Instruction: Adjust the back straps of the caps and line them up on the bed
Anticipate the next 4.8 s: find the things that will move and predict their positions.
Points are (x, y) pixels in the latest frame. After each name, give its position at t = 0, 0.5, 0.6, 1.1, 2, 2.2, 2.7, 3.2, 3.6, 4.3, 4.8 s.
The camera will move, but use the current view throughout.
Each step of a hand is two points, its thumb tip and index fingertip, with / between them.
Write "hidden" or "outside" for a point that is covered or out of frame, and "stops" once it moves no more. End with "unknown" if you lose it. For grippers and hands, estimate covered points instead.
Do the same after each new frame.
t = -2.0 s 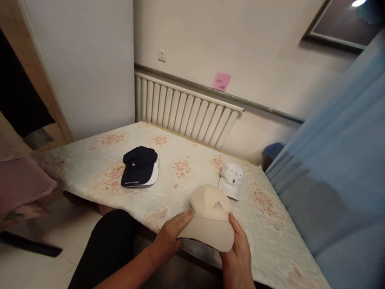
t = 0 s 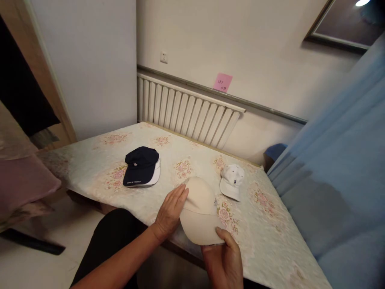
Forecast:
beige baseball cap: (200, 210) (200, 208) (199, 208) (195, 208) (196, 208) (195, 207) (196, 210) (202, 208) (202, 207) (204, 212) (210, 214)
left hand: (183, 204)/(189, 190) (181, 203)/(188, 190) (178, 205)/(183, 191) (182, 198)/(188, 197) (185, 195)/(192, 196) (185, 194)/(193, 196) (180, 196)/(185, 195) (173, 195)/(175, 193) (184, 195)/(187, 189) (200, 211)/(204, 204) (190, 204)/(194, 200)
right hand: (218, 224)/(219, 206) (220, 223)/(220, 207) (221, 223)/(221, 207) (215, 224)/(215, 209) (214, 226)/(215, 209) (213, 227)/(215, 210) (215, 228)/(215, 212) (225, 230)/(222, 215) (230, 225)/(226, 214) (210, 217)/(211, 207) (212, 217)/(218, 205)

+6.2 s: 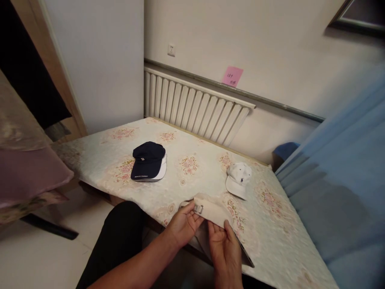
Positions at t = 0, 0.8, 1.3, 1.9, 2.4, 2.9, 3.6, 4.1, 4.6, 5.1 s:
beige baseball cap: (213, 214) (206, 212) (209, 211) (211, 211) (211, 202) (208, 165) (191, 192) (190, 191) (189, 198) (186, 199)
left hand: (196, 202)/(197, 199) (197, 203)/(199, 200) (195, 201)/(199, 199) (193, 201)/(199, 202) (193, 194)/(199, 194) (191, 163)/(196, 160) (180, 174)/(190, 180) (181, 179)/(188, 176) (178, 184)/(186, 183) (178, 190)/(186, 190)
right hand: (227, 217)/(228, 207) (225, 216)/(222, 206) (228, 215)/(226, 205) (228, 218)/(227, 210) (231, 212)/(232, 203) (222, 176)/(222, 171) (209, 194)/(202, 192) unknown

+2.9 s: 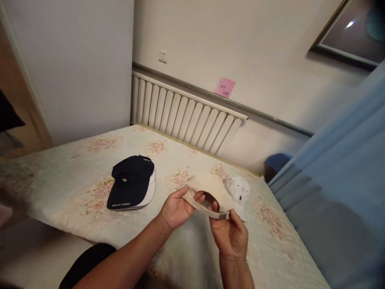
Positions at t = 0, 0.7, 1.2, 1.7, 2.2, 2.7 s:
beige baseball cap: (209, 191) (188, 224) (187, 225) (185, 234) (182, 239) (182, 246)
left hand: (188, 188)/(195, 184) (173, 200)/(185, 207) (175, 207)/(183, 202) (172, 217)/(182, 214) (172, 226)/(182, 225) (175, 238)/(183, 238)
right hand: (229, 208)/(228, 200) (211, 227)/(201, 224) unknown

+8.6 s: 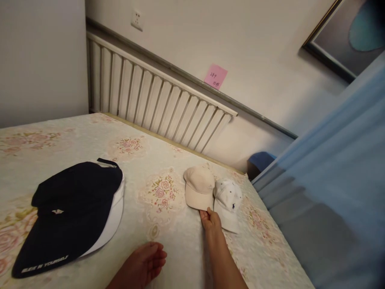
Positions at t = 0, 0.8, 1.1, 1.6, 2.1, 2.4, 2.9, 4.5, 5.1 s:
navy baseball cap: (70, 213) (70, 213) (70, 213) (70, 213) (70, 213) (70, 213) (70, 213) (65, 198) (143, 204)
left hand: (161, 246)/(161, 250) (164, 248)/(164, 252) (165, 249)/(165, 253) (167, 248)/(167, 252) (171, 245)/(173, 250) (172, 249)/(173, 251) (161, 245)/(161, 247) unknown
right hand: (207, 205)/(209, 206) (207, 214)/(210, 216) unknown

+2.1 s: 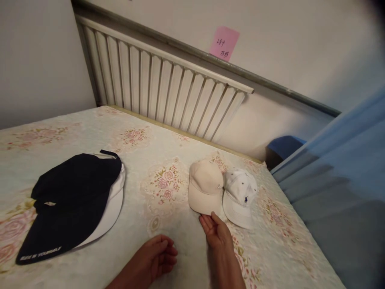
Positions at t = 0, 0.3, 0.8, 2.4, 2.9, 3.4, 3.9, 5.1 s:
navy baseball cap: (70, 204) (70, 204) (70, 204) (59, 191) (136, 198) (152, 247) (154, 265) (155, 279)
left hand: (169, 242)/(171, 246) (169, 245)/(171, 247) (157, 241)/(158, 242) unknown
right hand: (211, 213)/(212, 212) (210, 215)/(211, 213) (201, 235)/(204, 231) (64, 207)/(77, 196) (149, 226)/(155, 207) (174, 283)/(174, 262) (191, 275)/(201, 263) (190, 231)/(184, 221)

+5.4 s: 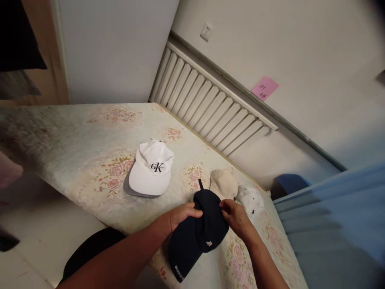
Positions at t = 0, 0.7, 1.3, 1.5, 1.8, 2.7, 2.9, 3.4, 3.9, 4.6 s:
navy baseball cap: (201, 229) (201, 225) (202, 228) (202, 228) (200, 228) (201, 214) (202, 214) (205, 214) (212, 217) (219, 220)
left hand: (203, 216)/(211, 210) (200, 207)/(207, 203) (201, 211)/(208, 216) (201, 210)/(208, 219) (199, 205)/(208, 218) (201, 205)/(205, 201) (201, 205)/(206, 202) (200, 200)/(208, 201) (199, 199)/(206, 198) (200, 201)/(207, 202)
right hand: (225, 211)/(220, 207) (231, 211)/(229, 208) (225, 241)/(224, 233) (218, 250)/(219, 239) (216, 249)/(217, 237) (185, 238)/(191, 226) (190, 234)/(199, 224) unknown

